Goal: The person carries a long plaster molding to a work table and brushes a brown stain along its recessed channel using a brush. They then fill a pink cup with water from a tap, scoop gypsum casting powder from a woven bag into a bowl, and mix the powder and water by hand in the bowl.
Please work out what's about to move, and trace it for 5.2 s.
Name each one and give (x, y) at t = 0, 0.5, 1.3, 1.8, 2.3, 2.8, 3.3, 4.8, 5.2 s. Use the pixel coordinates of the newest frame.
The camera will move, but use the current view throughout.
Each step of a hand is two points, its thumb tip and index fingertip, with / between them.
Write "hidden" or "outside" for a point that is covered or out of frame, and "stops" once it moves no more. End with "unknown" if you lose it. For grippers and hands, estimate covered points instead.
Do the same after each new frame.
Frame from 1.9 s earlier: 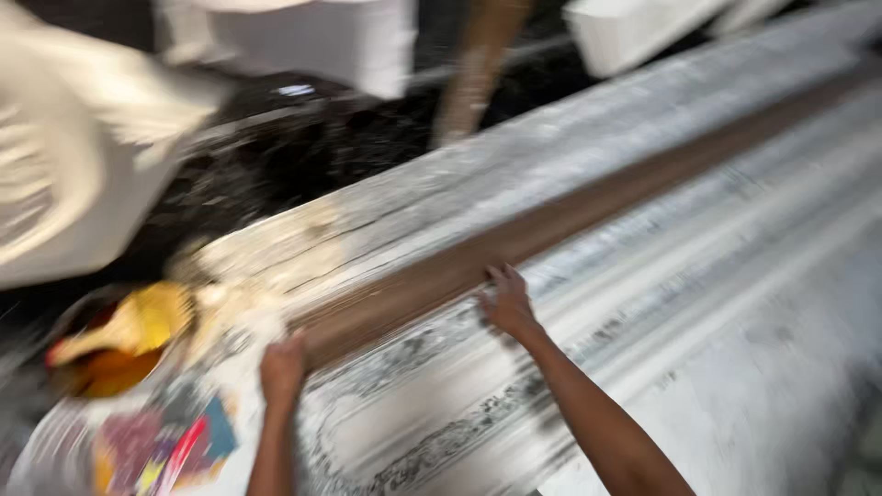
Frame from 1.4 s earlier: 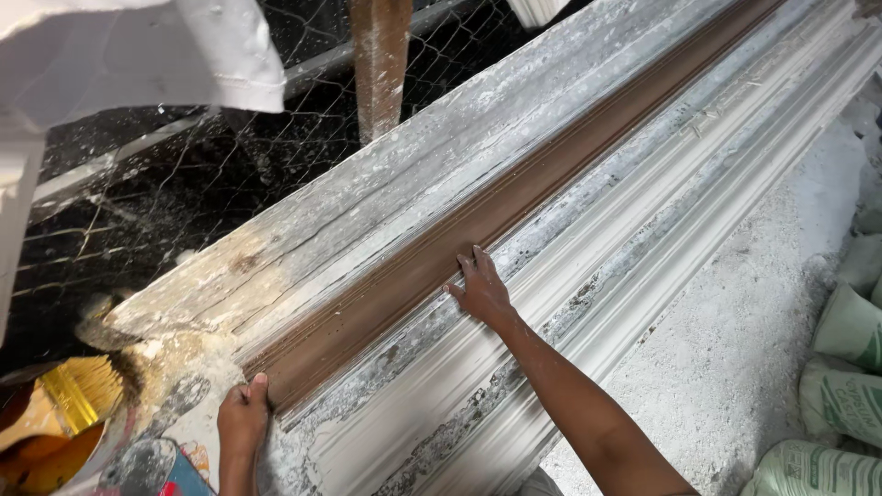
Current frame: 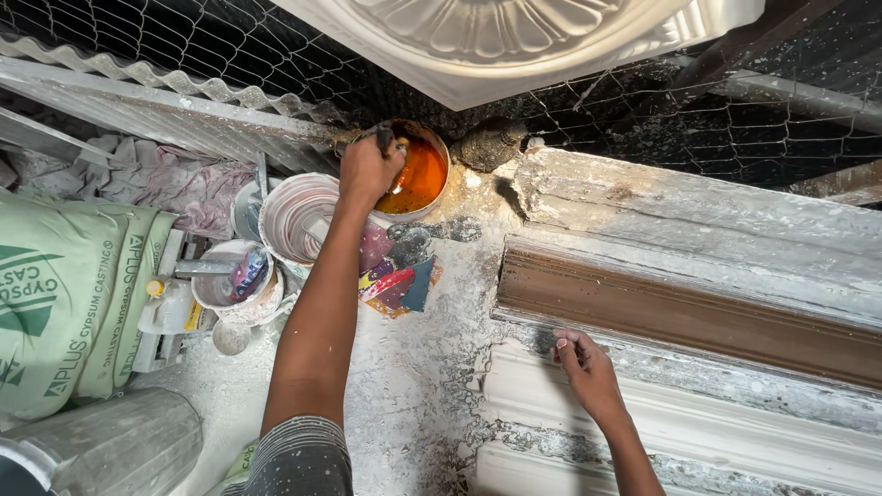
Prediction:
wooden-handled paintbrush: (390, 146) (373, 162) (396, 189) (594, 288) outside outside outside outside outside
left hand: (402, 148)/(389, 145) (382, 163)/(382, 152) (396, 191)/(404, 171) (643, 339)/(662, 341) outside outside outside outside outside
right hand: (560, 342)/(555, 336) (589, 349)/(581, 340) (631, 372)/(620, 359) (732, 461)/(720, 439) outside outside outside outside outside

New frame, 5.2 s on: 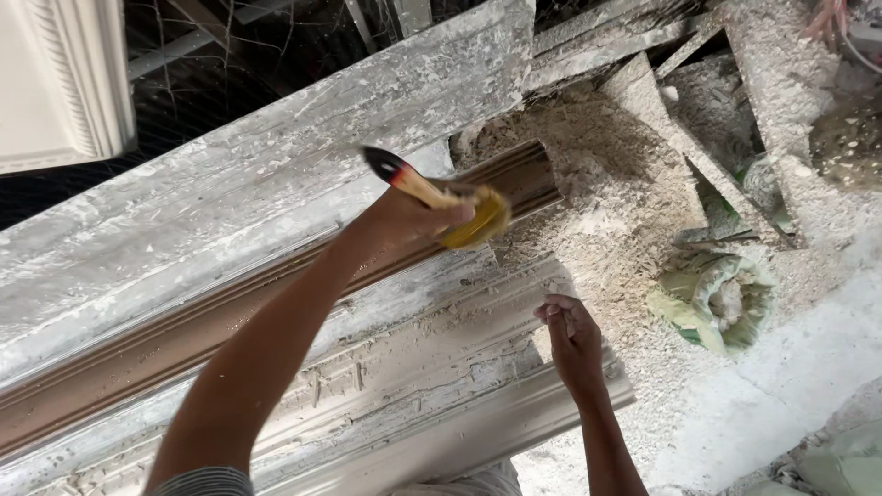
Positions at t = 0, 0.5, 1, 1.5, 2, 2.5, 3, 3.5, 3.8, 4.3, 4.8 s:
wooden-handled paintbrush: (441, 201) (599, 177) (457, 234) (274, 316) (69, 414) outside outside outside outside outside outside
left hand: (461, 217)/(469, 205) (581, 193)/(580, 189) (452, 250)/(452, 223) (266, 331)/(270, 309) (66, 434)/(70, 413) outside outside outside outside outside outside
right hand: (555, 308)/(546, 299) (554, 337)/(545, 326) (524, 363)/(517, 350) (364, 427)/(366, 409) outside outside outside outside outside outside outside

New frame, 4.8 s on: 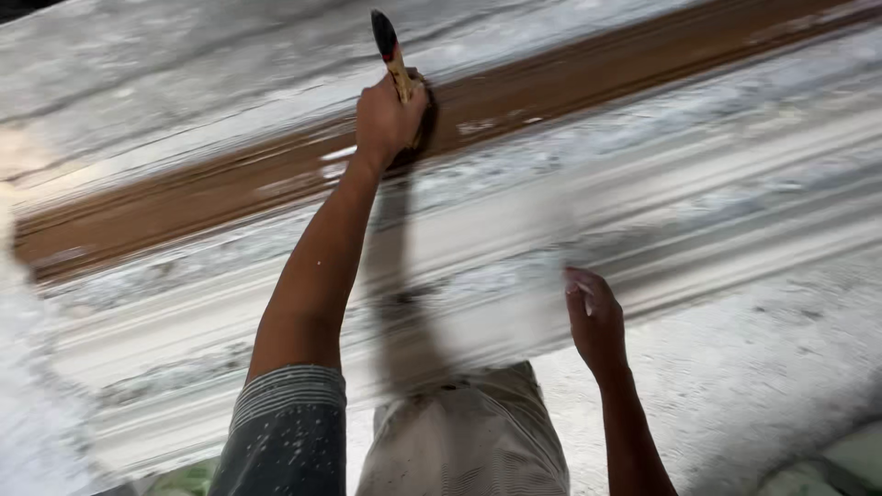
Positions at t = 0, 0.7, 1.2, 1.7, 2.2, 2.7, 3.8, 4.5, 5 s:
wooden-handled paintbrush: (400, 72) outside outside outside outside outside (570, 5) (326, 89) (116, 155)
left hand: (425, 80)/(412, 71) outside outside outside outside outside (574, 31)/(558, 9) (333, 112)/(313, 92) (133, 168)/(119, 159)
right hand: (570, 286)/(566, 271) outside outside outside outside outside (712, 105)/(722, 76) (605, 143)/(607, 119) (452, 176)/(452, 154)

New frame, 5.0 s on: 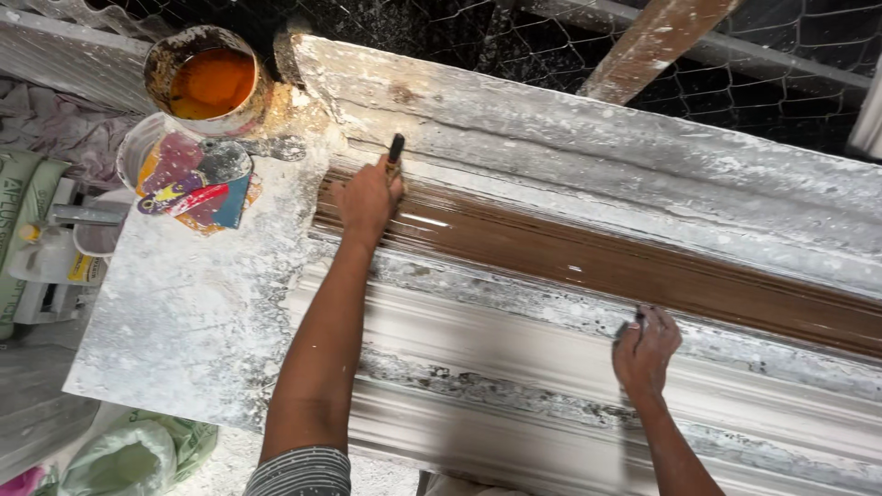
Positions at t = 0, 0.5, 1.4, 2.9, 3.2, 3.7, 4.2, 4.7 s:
wooden-handled paintbrush: (394, 163) (290, 172) (767, 318) outside outside outside outside outside
left hand: (400, 179)/(391, 166) (310, 182)/(294, 182) (773, 307)/(761, 287) outside outside outside outside outside
right hand: (633, 326)/(640, 308) (632, 328)/(639, 313) (795, 465)/(797, 447) outside outside outside outside outside

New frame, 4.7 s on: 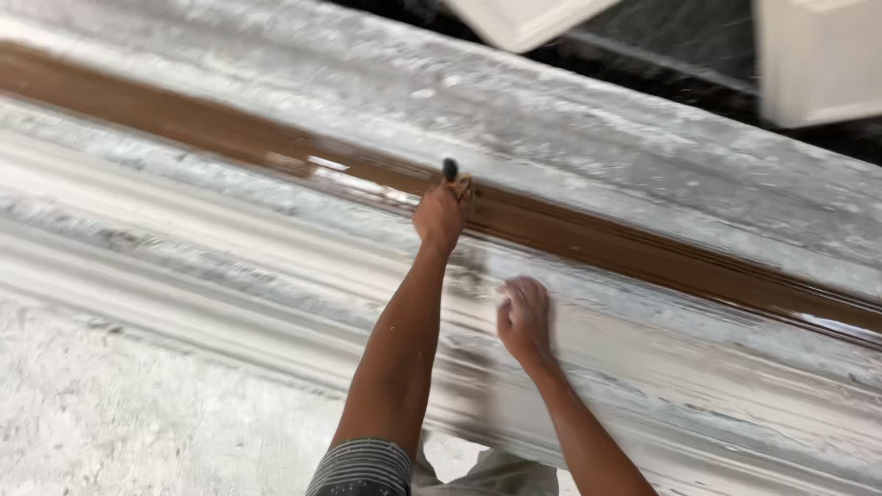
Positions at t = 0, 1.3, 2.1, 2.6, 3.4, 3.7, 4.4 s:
wooden-handled paintbrush: (456, 180) (5, 33) outside outside stops
left hand: (474, 192)/(456, 189) (39, 42)/(37, 52) outside outside outside outside outside
right hand: (507, 309)/(504, 295) (151, 181)/(148, 162) (42, 144)/(56, 124) (57, 144)/(69, 125) outside outside outside

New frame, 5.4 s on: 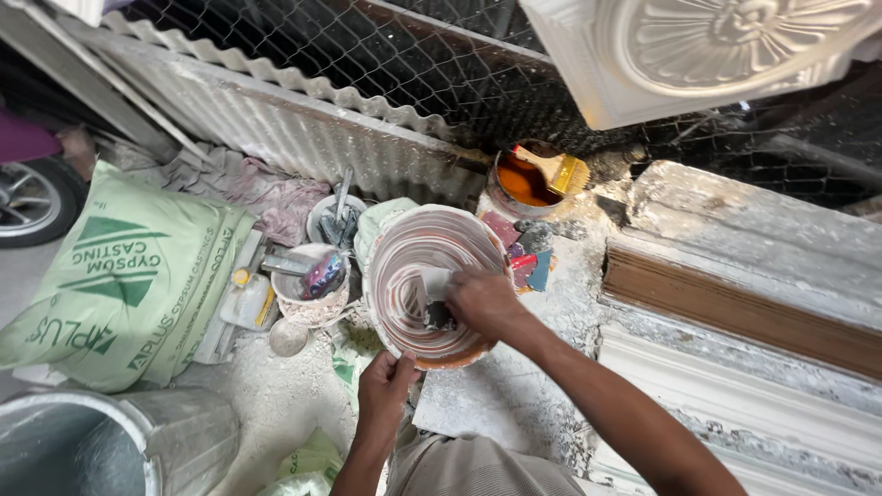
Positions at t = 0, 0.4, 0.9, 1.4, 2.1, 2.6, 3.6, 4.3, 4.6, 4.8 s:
plaster-streaked orange bowl: (436, 285) (407, 275) (426, 280) (540, 316) outside outside outside outside outside outside
small gray scoop: (437, 292) (543, 280) (567, 293) hidden hidden hidden hidden hidden hidden hidden
left hand: (409, 353)/(407, 375) (390, 345)/(392, 358) (404, 359)/(408, 373) (503, 408)/(504, 412) outside outside outside outside outside outside
right hand: (453, 305)/(453, 297) (551, 311)/(563, 313) (553, 317)/(560, 318) (602, 398)/(597, 365) outside outside outside outside outside outside

